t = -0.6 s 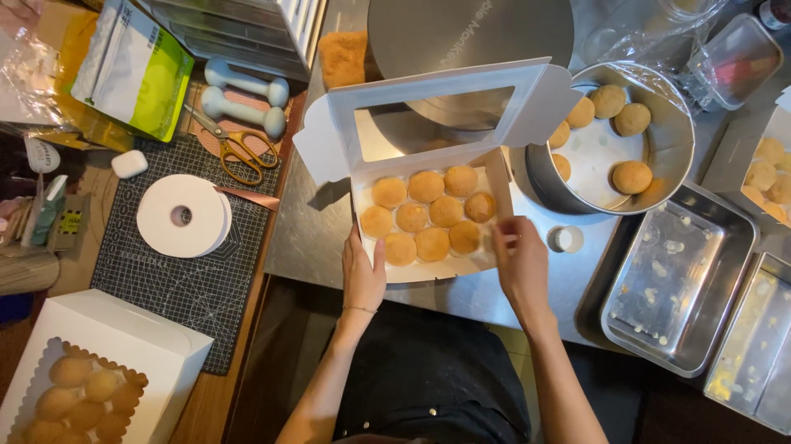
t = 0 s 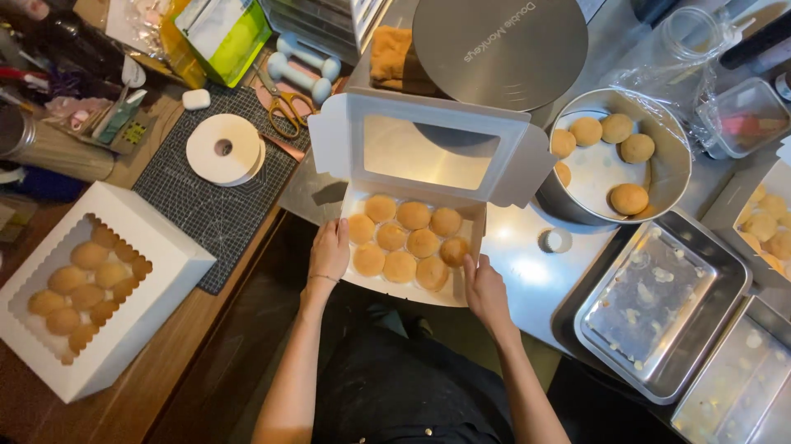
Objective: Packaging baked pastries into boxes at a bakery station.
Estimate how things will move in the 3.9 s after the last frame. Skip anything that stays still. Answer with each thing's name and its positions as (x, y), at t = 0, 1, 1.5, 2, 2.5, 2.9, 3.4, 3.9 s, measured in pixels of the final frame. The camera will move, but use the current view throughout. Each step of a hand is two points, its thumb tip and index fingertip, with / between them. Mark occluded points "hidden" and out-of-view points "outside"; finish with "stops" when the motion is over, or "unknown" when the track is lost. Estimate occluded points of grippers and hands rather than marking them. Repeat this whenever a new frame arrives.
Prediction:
white pastry box with plain rectangular window: (410, 239) (404, 210) (391, 215) (390, 206) (395, 215) (382, 211) (377, 213) (394, 193)
left hand: (345, 221)/(342, 219) (349, 174)/(345, 180) (318, 145)/(315, 127) (294, 135)/(321, 160) (334, 197)/(334, 167) (333, 174)/(335, 171) (319, 177)/(324, 182) (335, 169)/(334, 176)
right hand: (468, 258)/(475, 263) (472, 223)/(483, 228) (561, 199)/(551, 189) (536, 208)/(490, 218) (457, 221)/(464, 217) (456, 218)/(466, 209) (455, 224)/(464, 220) (462, 214)/(469, 212)

